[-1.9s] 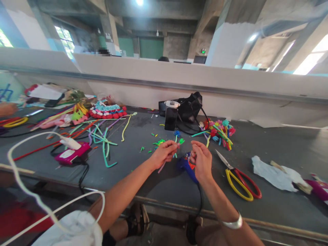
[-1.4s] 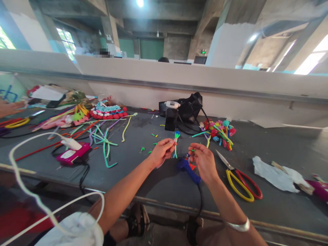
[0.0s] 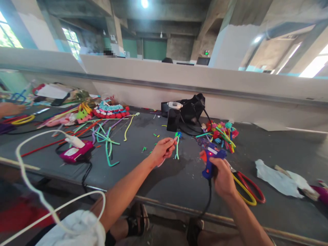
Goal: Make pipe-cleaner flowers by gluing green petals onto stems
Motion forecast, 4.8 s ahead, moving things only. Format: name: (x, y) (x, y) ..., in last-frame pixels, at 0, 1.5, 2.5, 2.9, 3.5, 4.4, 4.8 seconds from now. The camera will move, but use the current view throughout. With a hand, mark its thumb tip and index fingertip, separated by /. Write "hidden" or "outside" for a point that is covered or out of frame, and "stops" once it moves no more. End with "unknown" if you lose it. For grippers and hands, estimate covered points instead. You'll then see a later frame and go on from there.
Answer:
pink pipe-cleaner stem with green petals: (169, 149) (173, 150) (173, 150) (172, 149) (171, 150) (178, 152) (176, 149)
blue hot glue gun: (212, 157) (205, 155) (206, 156) (200, 157) (183, 172) (186, 175) (186, 175)
left hand: (176, 141)/(175, 145) (180, 144)/(179, 150) (180, 144)/(179, 150) (178, 142)/(177, 147) (178, 142)/(177, 147) (191, 157)/(185, 156) (186, 151)/(180, 153)
right hand: (208, 158)/(202, 157) (201, 154)/(198, 164) (200, 154)/(198, 165) (192, 158)/(198, 163) (186, 170)/(186, 158) (208, 148)/(199, 145) (203, 146)/(195, 144)

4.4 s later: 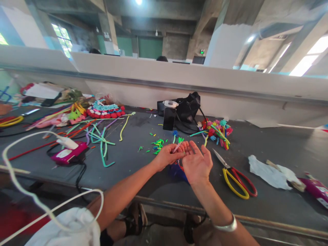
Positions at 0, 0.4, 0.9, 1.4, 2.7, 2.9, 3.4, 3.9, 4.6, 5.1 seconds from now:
pink pipe-cleaner stem with green petals: (174, 150) (172, 147) (167, 152) (168, 152) (173, 154) stops
left hand: (186, 155)/(180, 155) (182, 149)/(176, 152) (176, 146)/(172, 148) (176, 144)/(175, 149) (180, 147)/(178, 151) (181, 147)/(178, 152) (180, 149)/(178, 152) (179, 145)/(177, 150) (179, 147)/(178, 149) (181, 149)/(179, 151)
right hand: (203, 145)/(194, 143) (198, 144)/(190, 142) (172, 153)/(175, 149) (183, 149)/(181, 150) (187, 149)/(187, 153) (187, 149)/(186, 152) (187, 150)/(187, 154) (187, 148)/(187, 148) (185, 149)/(185, 147) (185, 150)/(185, 152)

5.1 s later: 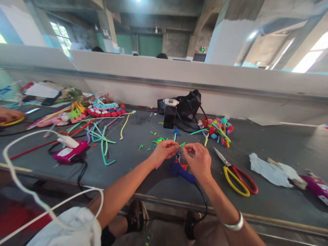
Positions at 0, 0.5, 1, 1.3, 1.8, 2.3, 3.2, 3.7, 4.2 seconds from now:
pink pipe-cleaner stem with green petals: (173, 152) (173, 152) (173, 151) (173, 152) (172, 149) (172, 149) (174, 152) (172, 150) (167, 146)
left hand: (181, 147)/(179, 149) (181, 148)/(179, 149) (180, 147)/(179, 149) (181, 148)/(180, 149) (178, 143)/(178, 147) (178, 142)/(178, 147) (181, 147)/(179, 151) (178, 143)/(177, 148) (173, 139)/(173, 143)
right hand: (185, 148)/(185, 150) (186, 148)/(185, 151) (184, 148)/(185, 148) (187, 148)/(186, 150) (191, 144)/(191, 144) (189, 146)/(187, 147) (187, 147)/(186, 149) (198, 142)/(194, 141) (270, 114)/(272, 112)

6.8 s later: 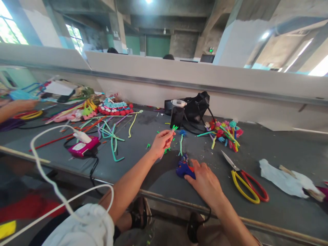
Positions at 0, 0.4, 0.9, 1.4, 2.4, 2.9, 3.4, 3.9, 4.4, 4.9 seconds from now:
pink pipe-cleaner stem with green petals: (169, 140) (170, 140) (175, 144) (175, 144) (176, 144) (176, 144) (170, 141) (166, 140) stops
blue hot glue gun: (186, 169) (198, 157) (204, 151) (203, 152) (204, 151) (204, 151) (204, 152) (193, 162) (193, 169) (193, 169)
left hand: (174, 133)/(175, 135) (176, 134)/(177, 136) (183, 140)/(182, 144) (183, 140)/(182, 144) (183, 139)/(182, 144) (183, 139)/(182, 144) (177, 135)/(176, 138) (171, 132)/(171, 134) (170, 131)/(170, 134) (172, 132)/(172, 135)
right hand: (188, 176)/(190, 165) (193, 163)/(193, 160) (199, 157)/(195, 157) (198, 157)/(197, 157) (198, 156)/(196, 156) (198, 156)/(196, 158) (197, 157)/(200, 159) (191, 167)/(198, 166) (185, 143)/(182, 141) (177, 138)/(178, 137)

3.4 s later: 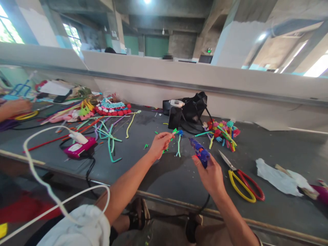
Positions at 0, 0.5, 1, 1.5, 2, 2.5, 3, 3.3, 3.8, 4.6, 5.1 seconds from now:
pink pipe-cleaner stem with green petals: (167, 141) (163, 141) (162, 141) (164, 140) (173, 144) (176, 148) (176, 149) (177, 149) (177, 148) (162, 139) (167, 144)
blue hot glue gun: (201, 152) (190, 163) (191, 168) stops
left hand: (174, 135)/(174, 139) (168, 132)/(168, 135) (167, 132)/(167, 135) (169, 133)/(170, 136) (181, 141)/(180, 145) (183, 144)/(182, 149) (184, 146)/(183, 150) (185, 146)/(184, 151) (183, 145)/(182, 149) (166, 130)/(166, 134) (174, 135)/(173, 139)
right hand: (194, 157)/(197, 159) (189, 167)/(196, 166) (182, 143)/(180, 141) (175, 138)/(175, 138) (192, 146)/(190, 143) (191, 146)/(191, 144) (191, 145)/(192, 146) (191, 146)/(192, 147) (190, 145)/(192, 144) (168, 139)/(170, 139) (183, 149)/(183, 151)

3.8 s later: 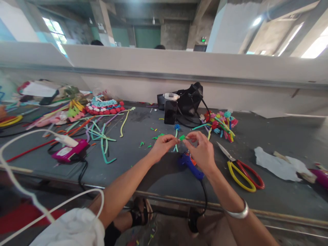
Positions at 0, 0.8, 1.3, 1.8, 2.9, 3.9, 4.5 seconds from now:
pink pipe-cleaner stem with green petals: (173, 144) (156, 136) (162, 140) (169, 148) (172, 150) (169, 148) (168, 175)
left hand: (179, 140)/(179, 144) (160, 126)/(160, 130) (168, 131)/(169, 135) (178, 139)/(178, 144) (181, 143)/(180, 148) (175, 143)/(176, 144) (174, 160)/(176, 160)
right hand: (187, 139)/(188, 139) (164, 135)/(167, 134) (180, 145)/(179, 146) (189, 142)/(188, 139) (189, 142)/(190, 140) (198, 142)/(194, 142) (183, 163)/(182, 157)

